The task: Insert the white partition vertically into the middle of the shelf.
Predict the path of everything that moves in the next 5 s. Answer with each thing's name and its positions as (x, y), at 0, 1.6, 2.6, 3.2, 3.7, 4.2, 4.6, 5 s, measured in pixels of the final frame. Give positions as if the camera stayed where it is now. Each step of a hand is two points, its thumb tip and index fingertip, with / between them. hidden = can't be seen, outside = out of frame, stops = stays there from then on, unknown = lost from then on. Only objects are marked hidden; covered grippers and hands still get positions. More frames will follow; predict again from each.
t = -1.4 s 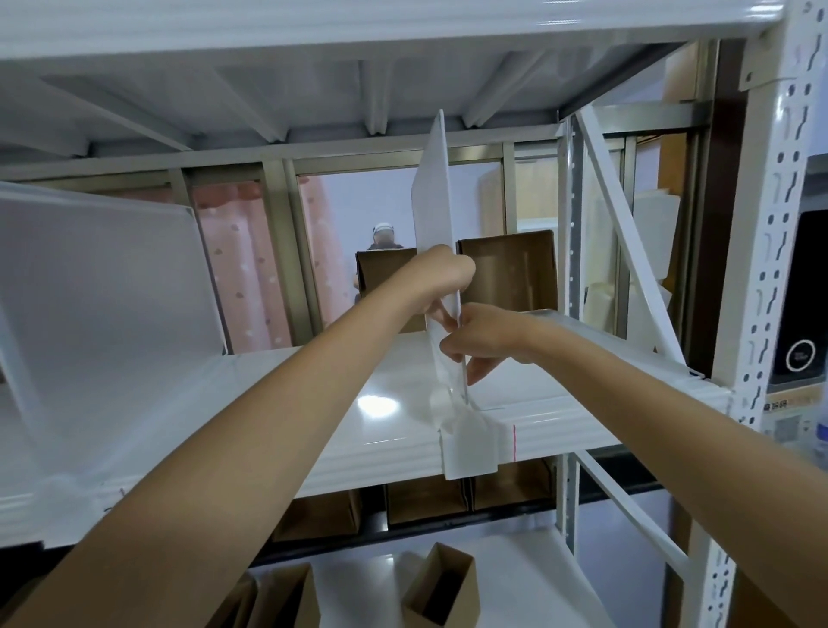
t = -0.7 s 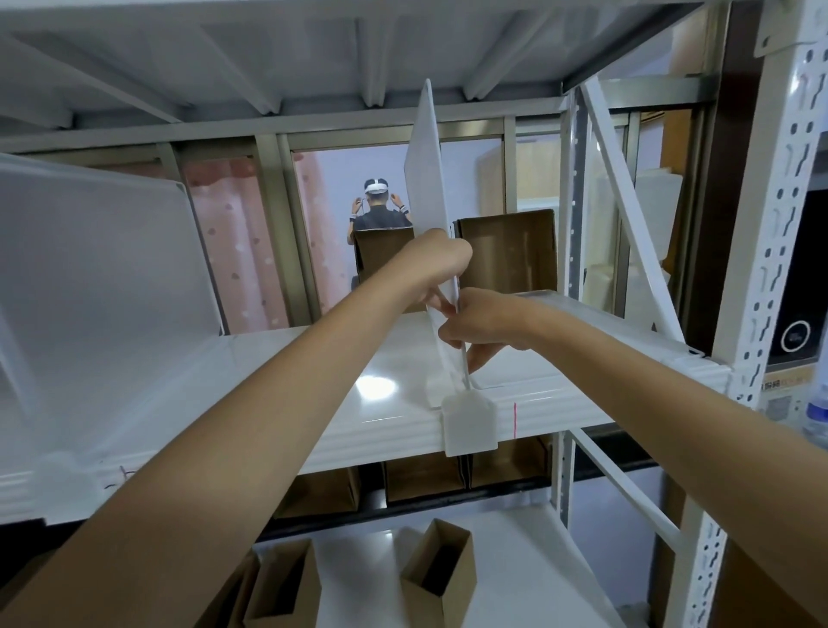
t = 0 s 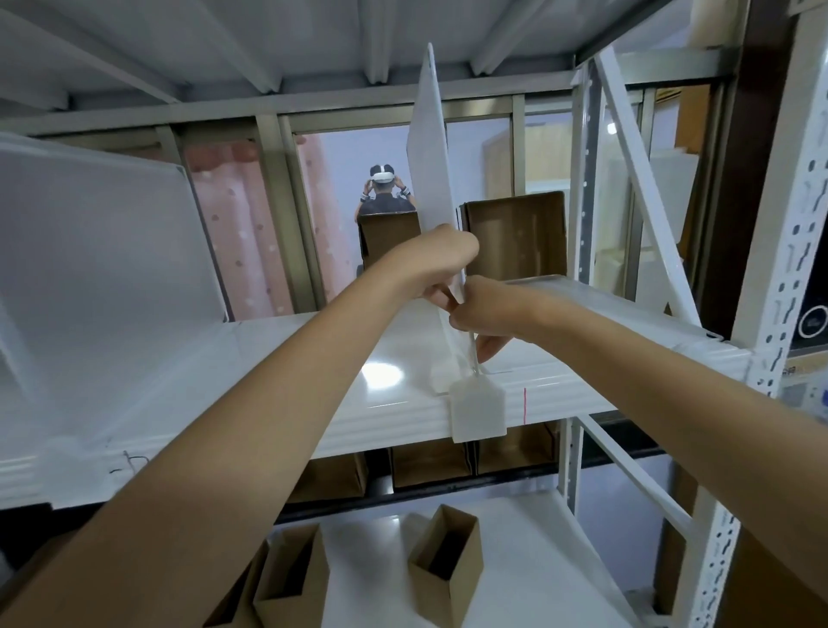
white partition panel: (440, 220) (453, 225) (458, 225) (450, 244) (450, 235) (452, 223) (459, 228) (458, 225)
left hand: (458, 258)/(457, 252) (469, 287)/(471, 288) (499, 265)/(486, 274) (453, 265)/(477, 296) (446, 169)/(448, 195) (486, 89)/(459, 96) (472, 112)/(452, 134) (474, 94)/(454, 130)
right hand: (454, 319)/(447, 311) (457, 328)/(457, 326) (463, 353)/(459, 304) (450, 278)/(426, 301) (438, 310)/(437, 315) (432, 351)/(443, 280) (456, 356)/(462, 275) (456, 353)/(458, 281)

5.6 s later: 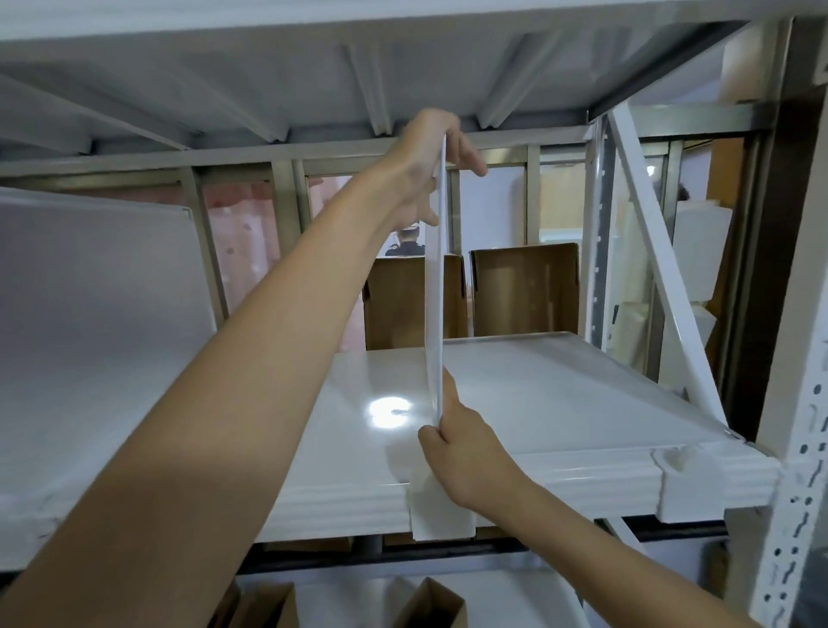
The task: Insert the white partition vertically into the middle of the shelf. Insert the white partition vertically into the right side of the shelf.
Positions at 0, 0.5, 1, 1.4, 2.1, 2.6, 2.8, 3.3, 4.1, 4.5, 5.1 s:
white partition panel: (563, 388) (563, 388) (563, 388) (574, 389) (576, 384) (639, 276) (678, 274) (664, 269) (686, 259) (694, 263) (697, 268)
left hand: (456, 171)/(479, 193) (446, 167)/(479, 180) (597, 178)/(591, 171) (513, 424)/(496, 417) (488, 365)/(465, 357) (612, 174)/(575, 190) (698, 178)/(621, 172) (680, 321)/(658, 313) (692, 300)/(662, 304) (691, 332)/(686, 342) (687, 332)/(700, 345)
right hand: (420, 418)/(428, 351) (417, 439)/(427, 372) (569, 401)/(563, 377) (596, 445)/(597, 405) (617, 452)/(608, 409) (674, 353)/(644, 331) (663, 335)/(640, 318) (676, 395)/(643, 365) (679, 386)/(644, 351) (683, 386)/(662, 376) (685, 387)/(668, 376)

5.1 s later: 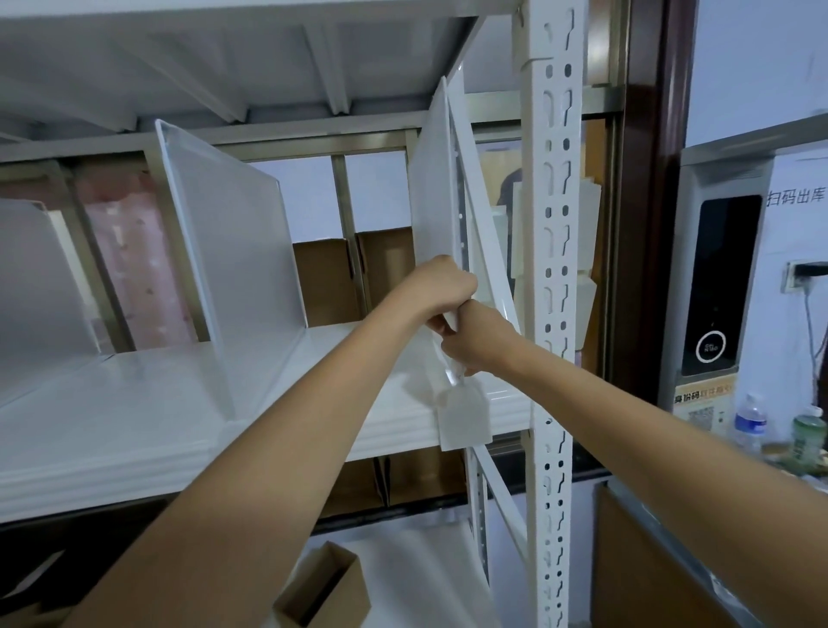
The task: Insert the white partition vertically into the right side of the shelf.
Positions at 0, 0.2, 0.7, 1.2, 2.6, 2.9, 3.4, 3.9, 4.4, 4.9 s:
white partition panel: (437, 233) (431, 232) (419, 235) (444, 236) (455, 212) (450, 202) (458, 194) (464, 209) (462, 210) (461, 217)
left hand: (452, 289)/(460, 299) (453, 291)/(461, 302) (451, 292)/(460, 304) (455, 314)/(463, 327) (434, 299)/(437, 315) (418, 69)/(420, 118) (450, 165)/(463, 125) (466, 331)/(437, 308) (472, 339)/(441, 321) (471, 335)/(453, 312)
right hand: (458, 336)/(447, 328) (457, 336)/(448, 329) (452, 336)/(447, 327) (452, 352)/(451, 355) (445, 357)/(436, 330) (445, 355)/(439, 330) (450, 359)/(444, 337) (455, 366)/(460, 371) (454, 360)/(456, 371) (453, 359)/(454, 368)

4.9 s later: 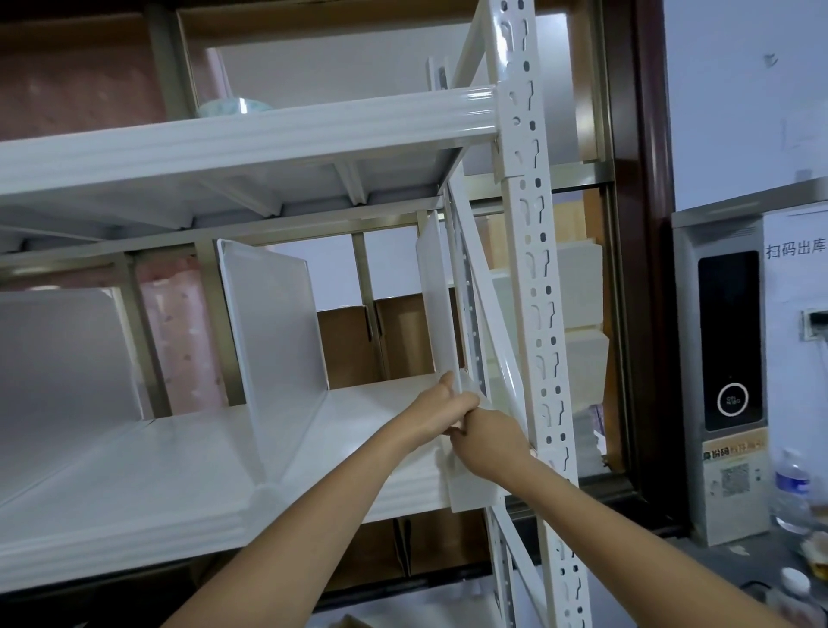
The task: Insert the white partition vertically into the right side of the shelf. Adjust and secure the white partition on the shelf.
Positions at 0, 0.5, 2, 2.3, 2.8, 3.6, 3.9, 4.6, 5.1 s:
white partition panel: (440, 324) (430, 329) (444, 328) (425, 329) (285, 347) outside outside hidden hidden
white partition panel: (65, 382) (65, 382) (65, 382) (65, 382) (65, 382) (65, 382) (65, 382) outside outside
left hand: (474, 399)/(459, 376) (437, 390)/(438, 390) (452, 267)/(443, 212) (461, 316)/(438, 270) (437, 433)/(434, 410) outside outside outside outside
right hand: (459, 422)/(461, 430) (450, 419)/(457, 411) (457, 421)/(461, 405) (458, 423)/(463, 431) (464, 434)/(473, 428) (100, 518)/(115, 477) outside outside outside

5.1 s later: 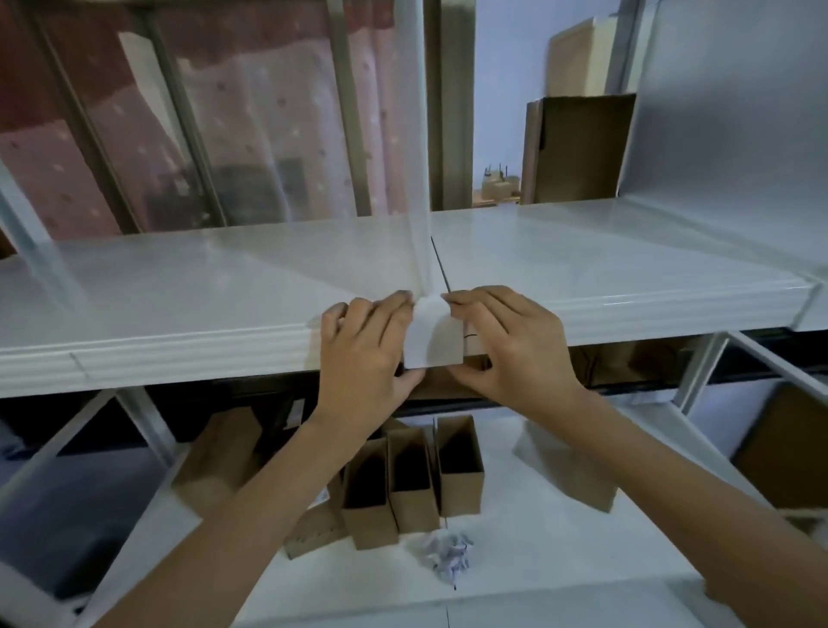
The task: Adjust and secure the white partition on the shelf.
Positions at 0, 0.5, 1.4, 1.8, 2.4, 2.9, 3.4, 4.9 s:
white partition panel: (414, 129) (419, 184) (405, 198) (394, 197) (321, 205) (308, 205) (299, 208) (237, 203)
left hand: (419, 348)/(403, 301) (407, 352)/(403, 310) (396, 347)/(384, 308) (382, 346)/(371, 309) (310, 350)/(295, 316) (293, 348)/(279, 318) (282, 348)/(271, 319) (232, 354)/(213, 321)
right hand: (447, 347)/(457, 309) (438, 340)/(455, 308) (418, 347)/(438, 304) (405, 347)/(424, 304) (328, 358)/(346, 313) (310, 361)/(330, 316) (299, 360)/(318, 318) (254, 357)/(269, 332)

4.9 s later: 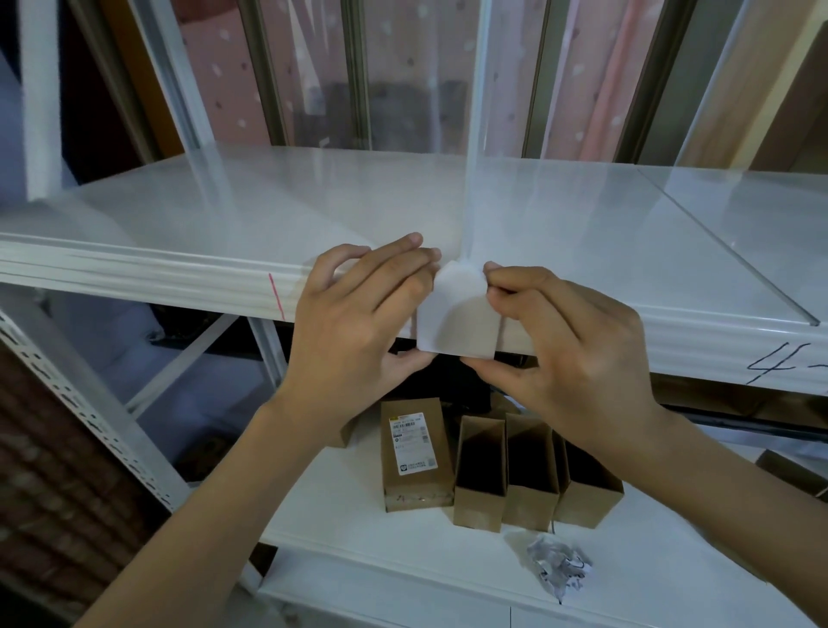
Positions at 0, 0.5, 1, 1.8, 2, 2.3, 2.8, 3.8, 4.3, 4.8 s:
white partition panel: (476, 114) (465, 103) (444, 76) (410, 85) (404, 87) (390, 88) (388, 88) (349, 39) (290, 70) (290, 70)
left hand: (442, 314)/(425, 269) (421, 313)/(407, 268) (398, 316)/(382, 266) (340, 317)/(326, 262) (336, 316)/(319, 259) (326, 324)/(310, 258) (310, 330)/(301, 266) (334, 331)/(308, 260) (710, 212)/(630, 194) outside
right hand: (475, 326)/(502, 297) (459, 323)/(481, 295) (427, 320)/(451, 293) (365, 307)/(384, 288) (361, 310)/(373, 288) (357, 307)/(364, 287) (347, 305)/(354, 286) (393, 363)/(395, 309) outside outside

